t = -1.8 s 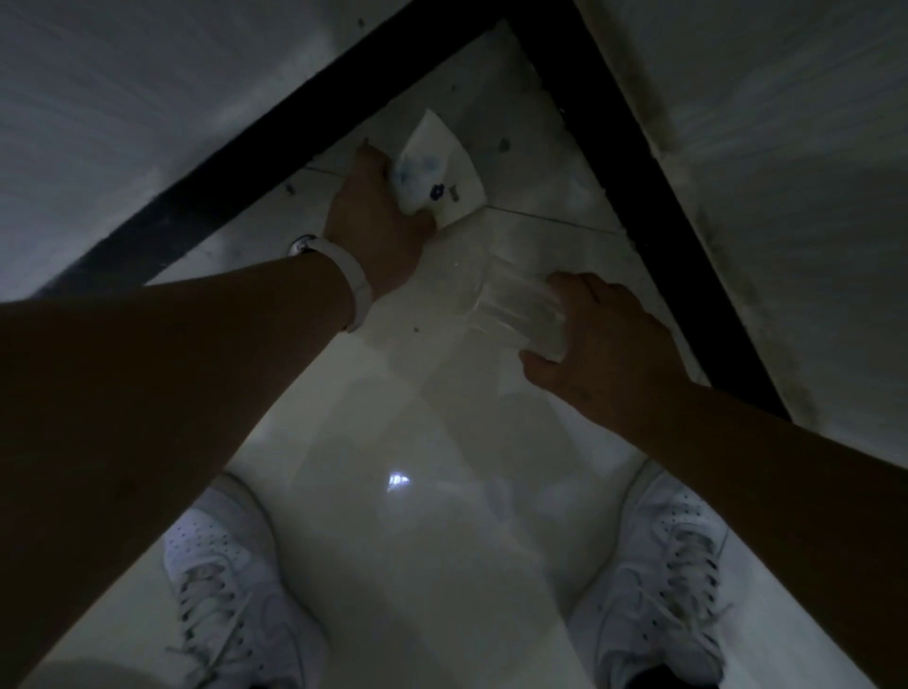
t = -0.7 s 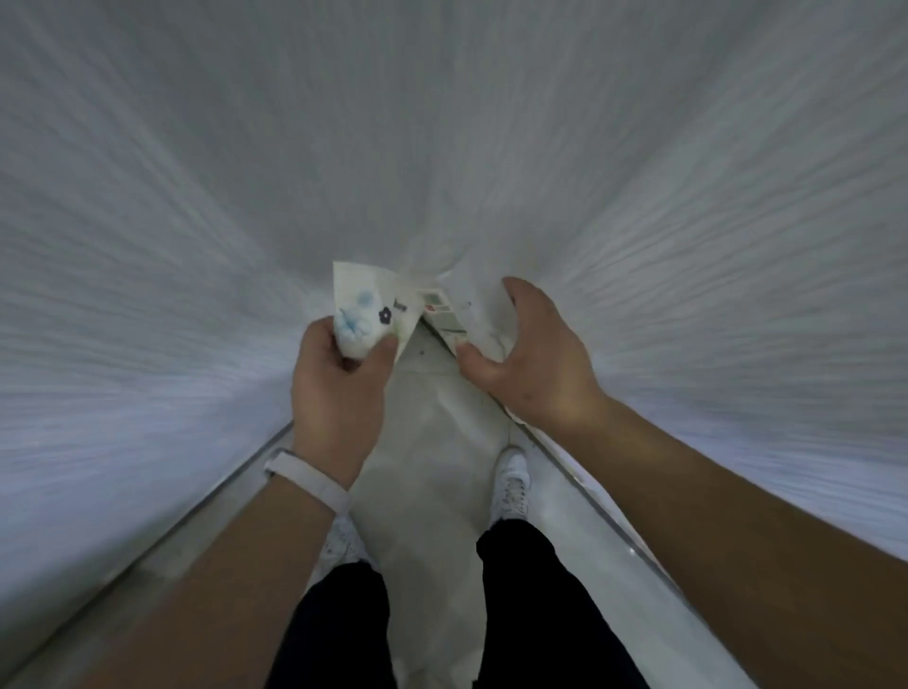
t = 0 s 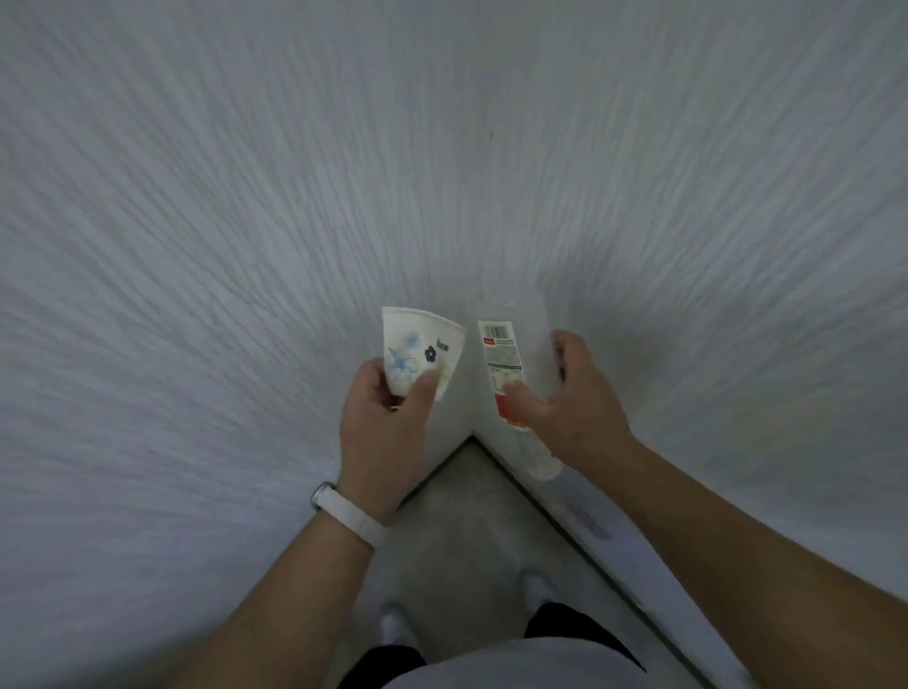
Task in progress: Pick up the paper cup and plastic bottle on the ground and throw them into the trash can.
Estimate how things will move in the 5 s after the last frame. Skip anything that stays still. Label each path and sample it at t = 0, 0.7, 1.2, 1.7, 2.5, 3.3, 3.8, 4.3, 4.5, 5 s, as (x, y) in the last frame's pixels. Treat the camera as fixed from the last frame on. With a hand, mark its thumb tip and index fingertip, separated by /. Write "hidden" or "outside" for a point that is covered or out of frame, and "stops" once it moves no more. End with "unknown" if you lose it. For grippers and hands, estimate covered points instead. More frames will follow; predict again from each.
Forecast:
white floral paper cup: (420, 351) outside hidden hidden hidden hidden hidden hidden hidden hidden
clear plastic bottle with label: (519, 381) (213, 659) hidden hidden hidden hidden hidden hidden hidden hidden
left hand: (427, 372)/(413, 366) outside unknown
right hand: (502, 388)/(534, 347) outside/(186, 567) unknown

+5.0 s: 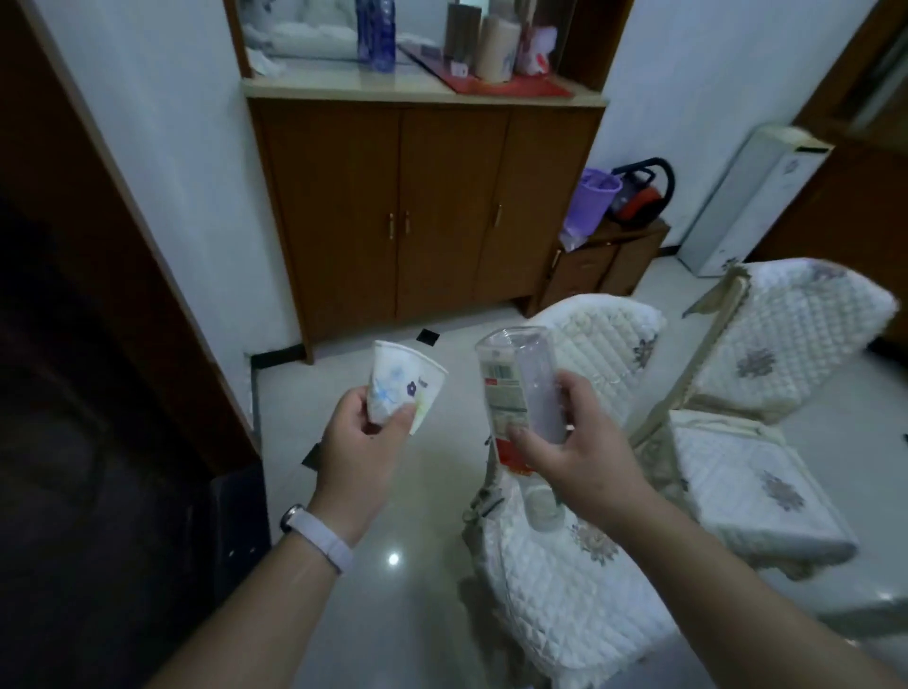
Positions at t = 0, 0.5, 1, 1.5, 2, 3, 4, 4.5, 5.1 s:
white floral paper cup: (404, 384) (350, 279) (379, 187) (417, 149) (492, 150) (640, 150) (773, 164) (829, 178) outside
clear plastic bottle with label: (522, 412) (424, 267) (450, 191) (462, 157) (528, 170) (670, 168) (802, 181) (847, 195) outside
left hand: (407, 405)/(397, 396) (351, 295)/(344, 287) (380, 196)/(373, 191) (416, 156)/(413, 151) (488, 156)/(488, 152) (635, 154)/(635, 150) (765, 167)/(767, 164) (820, 180)/(823, 177) outside
right hand: (509, 432)/(537, 377) (415, 276)/(436, 250) (440, 194)/(458, 176) (452, 157)/(476, 151) (520, 169)/(538, 167) (663, 164)/(682, 168) (796, 177)/(817, 183) (841, 193)/(862, 197) outside

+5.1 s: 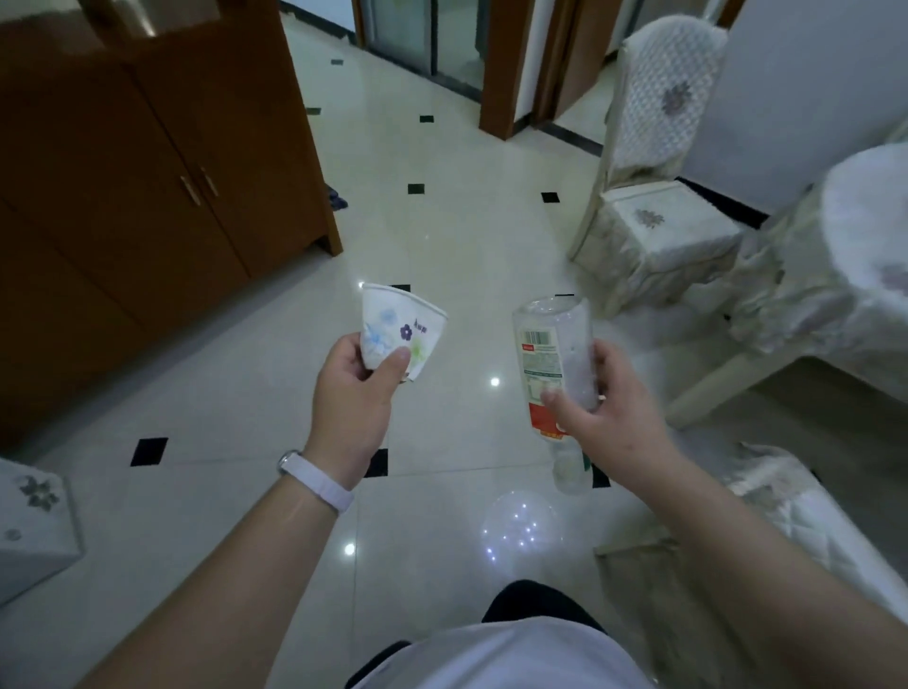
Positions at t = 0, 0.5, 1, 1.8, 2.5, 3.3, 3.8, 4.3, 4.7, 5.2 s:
white floral paper cup: (402, 330) (475, 181) (491, 113) (467, 33) outside outside outside outside outside outside
clear plastic bottle with label: (558, 379) (572, 224) (573, 143) (522, 45) outside outside outside outside outside outside
left hand: (399, 349)/(391, 340) (474, 196)/(469, 185) (490, 124)/(484, 117) (464, 42)/(461, 36) outside outside outside outside outside outside
right hand: (544, 392)/(571, 353) (564, 228)/(581, 208) (566, 144)/(581, 130) (512, 37)/(536, 43) outside outside outside outside outside outside

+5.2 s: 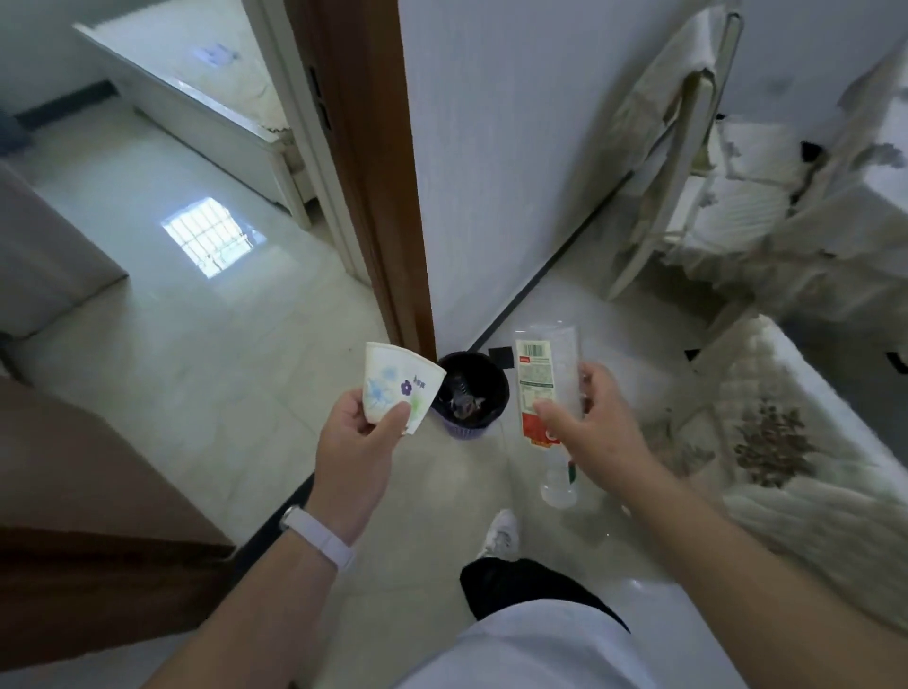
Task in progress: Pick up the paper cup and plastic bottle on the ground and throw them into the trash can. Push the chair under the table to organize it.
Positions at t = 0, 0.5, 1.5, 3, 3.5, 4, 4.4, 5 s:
white floral paper cup: (402, 385) (502, 281) (471, 348) hidden hidden hidden hidden hidden
clear plastic bottle with label: (549, 402) (580, 283) (523, 360) (479, 389) (479, 389) (479, 389) hidden hidden
left hand: (402, 405)/(391, 394) (500, 292)/(494, 288) (470, 354)/(467, 349) (457, 314)/(460, 307) (500, 235)/(505, 228) (669, 156)/(668, 146) (691, 124)/(690, 114) (707, 28)/(707, 23)
right hand: (536, 404)/(562, 369) (573, 278)/(591, 269) (514, 356)/(534, 358) (485, 322)/(500, 318) (537, 237)/(559, 239) (739, 173)/(753, 179) (766, 130)/(783, 134) (773, 27)/(785, 38)

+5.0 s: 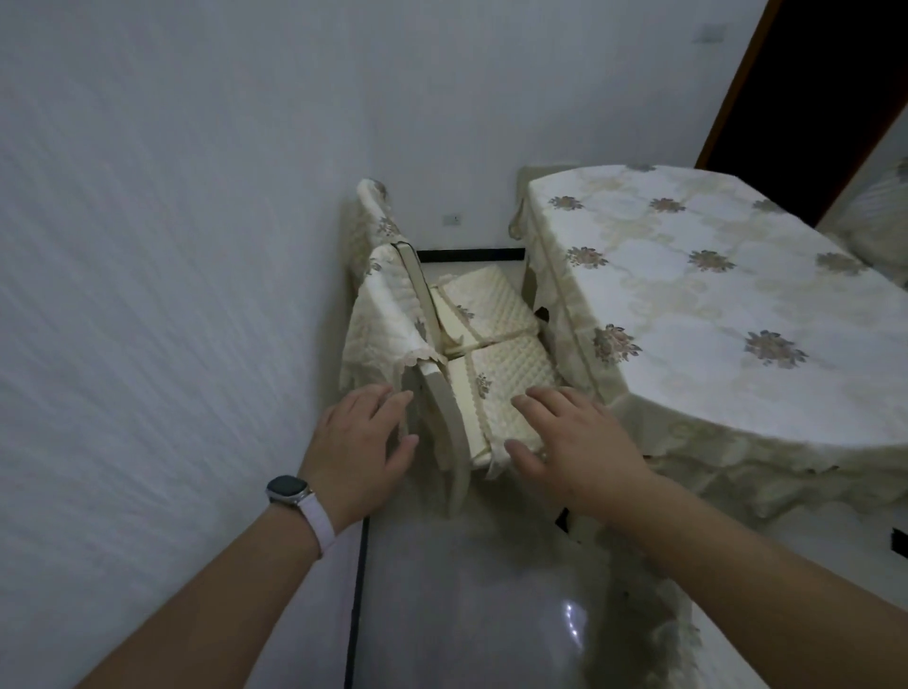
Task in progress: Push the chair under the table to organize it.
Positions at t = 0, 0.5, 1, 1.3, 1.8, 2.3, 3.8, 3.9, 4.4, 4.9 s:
dining chair with cream quilted cover: (443, 384) (443, 384) (443, 384) (443, 384) (439, 376) (440, 370) (519, 320) (524, 319) (532, 307) (534, 296)
left hand: (409, 438)/(400, 403) (399, 360)/(391, 341) (400, 317)/(385, 312) (390, 320)/(382, 309) (384, 315)/(387, 290) (390, 324)/(394, 289) (533, 214)/(538, 208) (530, 208)/(534, 205) (533, 200)/(542, 196) (533, 202)/(545, 196)
right hand: (509, 441)/(517, 407) (464, 338)/(466, 322) (444, 306)/(444, 291) (430, 321)/(433, 311) (383, 332)/(396, 311) (393, 332)/(404, 315) (541, 229)/(557, 230) (547, 231)/(562, 231) (553, 222)/(580, 227) (543, 223)/(559, 234)

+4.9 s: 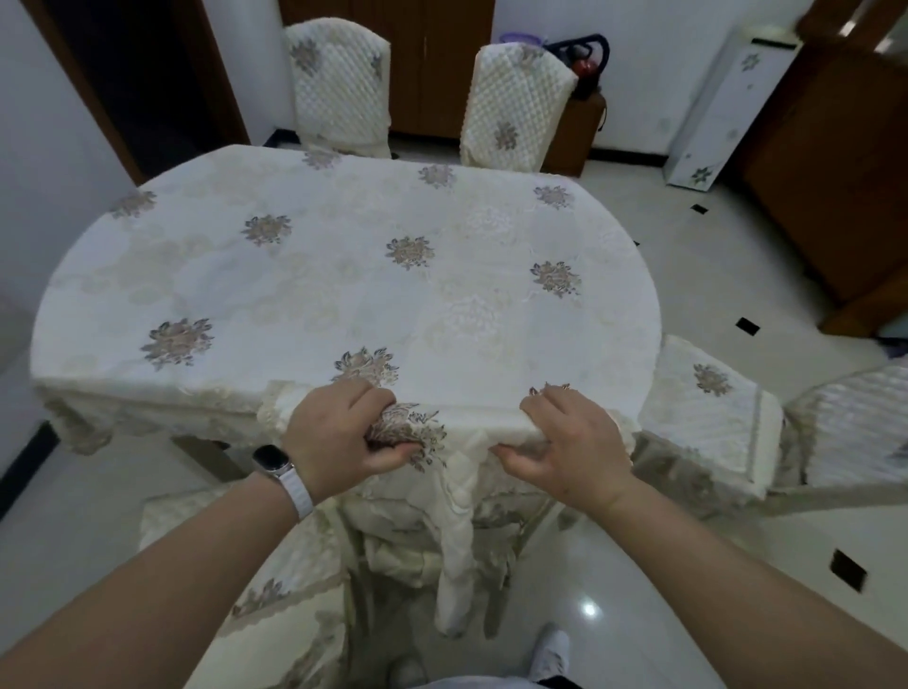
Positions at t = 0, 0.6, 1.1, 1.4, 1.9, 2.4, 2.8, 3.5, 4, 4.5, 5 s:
dining chair with cream quilted cover: (447, 483) (475, 494) (482, 482) (483, 470) (476, 456) (481, 463) (392, 442) stops
dining chair with cream quilted cover: (263, 604) (263, 604) (263, 604) (263, 604) (263, 604) (263, 604) (263, 604) (263, 604) (263, 604) outside outside
left hand: (419, 436)/(384, 403) (471, 466)/(440, 434) (466, 464)/(445, 428) (462, 456)/(450, 426) (445, 439)/(445, 411) (449, 446)/(430, 418) (428, 506)/(396, 478) outside outside outside outside
right hand: (498, 441)/(531, 422) (552, 457)/(569, 424) (542, 463)/(560, 438) (536, 459)/(547, 435) (527, 450)/(539, 434) (530, 452)/(532, 428) (503, 488)/(480, 457) outside outside outside outside

